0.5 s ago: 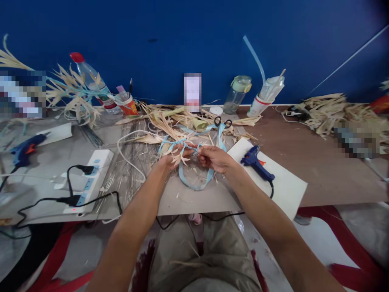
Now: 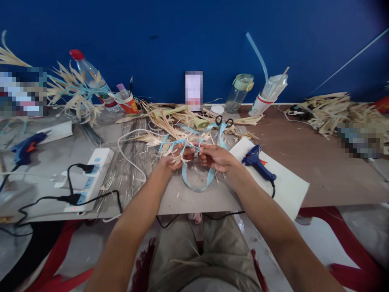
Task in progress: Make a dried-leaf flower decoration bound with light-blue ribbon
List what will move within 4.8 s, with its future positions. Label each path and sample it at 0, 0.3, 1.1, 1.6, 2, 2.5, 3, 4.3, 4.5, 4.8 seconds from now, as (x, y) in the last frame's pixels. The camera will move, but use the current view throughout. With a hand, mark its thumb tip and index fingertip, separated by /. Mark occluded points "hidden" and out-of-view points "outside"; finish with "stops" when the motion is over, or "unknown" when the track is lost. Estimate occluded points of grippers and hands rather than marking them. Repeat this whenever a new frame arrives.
dried-leaf flower sprig: (180, 151) (182, 145) (183, 142) (184, 141) (183, 140) (184, 141) (183, 141) (174, 141) stops
right hand: (197, 150)/(202, 153) (197, 150)/(203, 154) (196, 149)/(200, 151) (198, 150)/(200, 152) (197, 149)/(198, 151) (196, 149)/(200, 149) (195, 151)/(199, 153) (255, 152)/(257, 147) unknown

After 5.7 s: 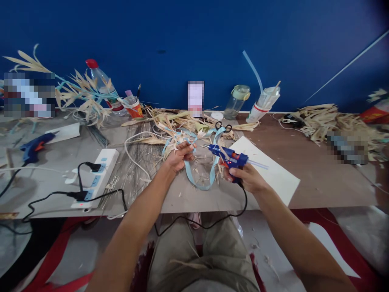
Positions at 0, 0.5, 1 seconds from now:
blue hot glue gun: (230, 159) (223, 158) (222, 158)
right hand: (230, 170)/(221, 165) (222, 168)/(214, 166) (222, 169)/(214, 167)

